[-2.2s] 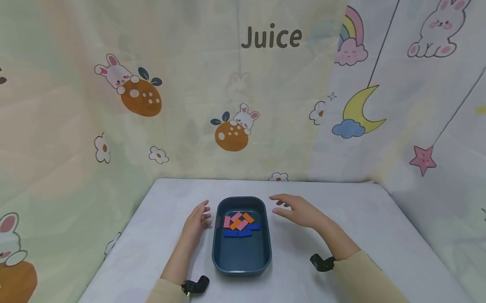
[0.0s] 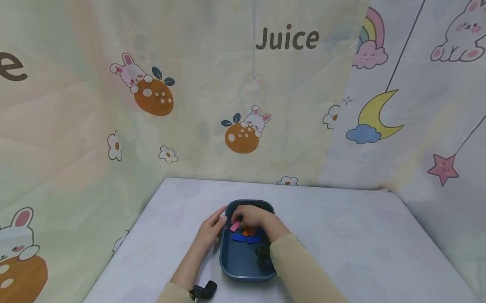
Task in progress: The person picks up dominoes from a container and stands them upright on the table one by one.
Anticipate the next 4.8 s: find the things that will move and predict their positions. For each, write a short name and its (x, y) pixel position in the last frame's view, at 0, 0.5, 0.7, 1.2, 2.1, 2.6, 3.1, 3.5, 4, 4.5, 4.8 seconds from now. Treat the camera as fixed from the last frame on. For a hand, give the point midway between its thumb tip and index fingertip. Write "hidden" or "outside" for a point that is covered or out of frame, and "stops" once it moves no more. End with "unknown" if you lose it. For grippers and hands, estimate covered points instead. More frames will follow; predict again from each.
pink domino: (235, 226) (234, 225) (235, 221) (262, 199) (295, 219) (295, 222) stops
right hand: (235, 227) (235, 227) (236, 224) (263, 204) (296, 223) (298, 226) (296, 225) (298, 227) (297, 225) (298, 219) (289, 210)

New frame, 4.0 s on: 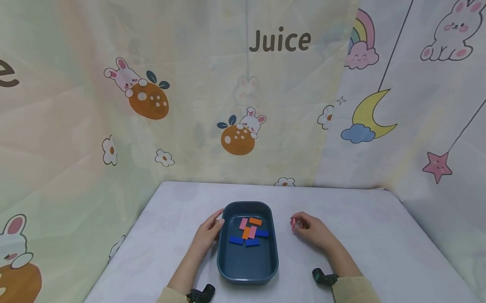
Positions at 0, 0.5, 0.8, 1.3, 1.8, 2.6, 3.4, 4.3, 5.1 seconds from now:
blue domino: (236, 241) (236, 241) (236, 241) (236, 241) (236, 241) (236, 241) hidden (235, 220) (287, 203)
right hand: (294, 225) (295, 220) (286, 211) (259, 203) (237, 213) (230, 237) (231, 240) (236, 221) (288, 203)

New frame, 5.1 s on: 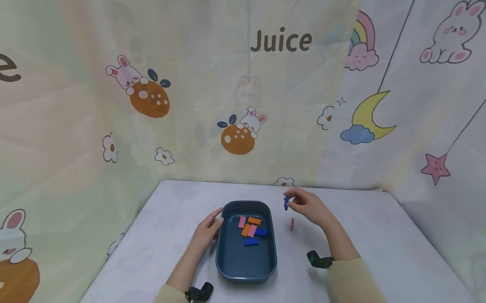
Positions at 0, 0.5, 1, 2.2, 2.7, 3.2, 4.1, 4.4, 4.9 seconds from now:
blue domino: (286, 203) (301, 213) (301, 224) stops
right hand: (287, 202) (302, 213) (303, 222) (304, 224) (303, 220) (288, 205) (240, 211) (236, 220) (237, 226)

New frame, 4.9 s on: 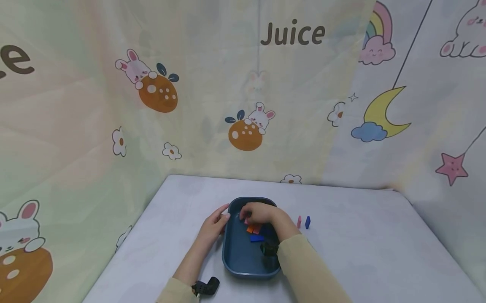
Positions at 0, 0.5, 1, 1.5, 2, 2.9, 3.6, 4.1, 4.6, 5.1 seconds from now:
pink domino: (247, 221) (246, 220) (245, 218) (241, 215) (245, 215) (269, 199) (323, 214) (320, 224) stops
right hand: (244, 223) (246, 225) (242, 220) (240, 217) (244, 216) (271, 200) (323, 213) (320, 222) stops

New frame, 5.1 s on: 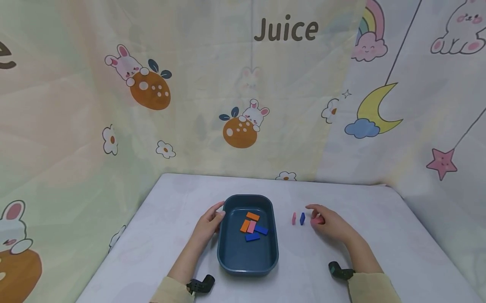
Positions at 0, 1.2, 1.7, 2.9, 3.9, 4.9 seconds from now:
right hand: (312, 217) (311, 221) (310, 221) (285, 199) (239, 222) (242, 225)

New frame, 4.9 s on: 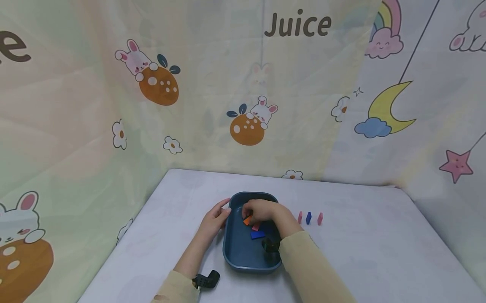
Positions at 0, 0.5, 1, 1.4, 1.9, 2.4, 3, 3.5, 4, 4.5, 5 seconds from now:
orange domino: (248, 220) (247, 220) (245, 214) (246, 201) (264, 194) (302, 198) (327, 209) (329, 217) stops
right hand: (247, 223) (248, 223) (245, 217) (247, 205) (265, 197) (303, 199) (330, 209) (332, 218) stops

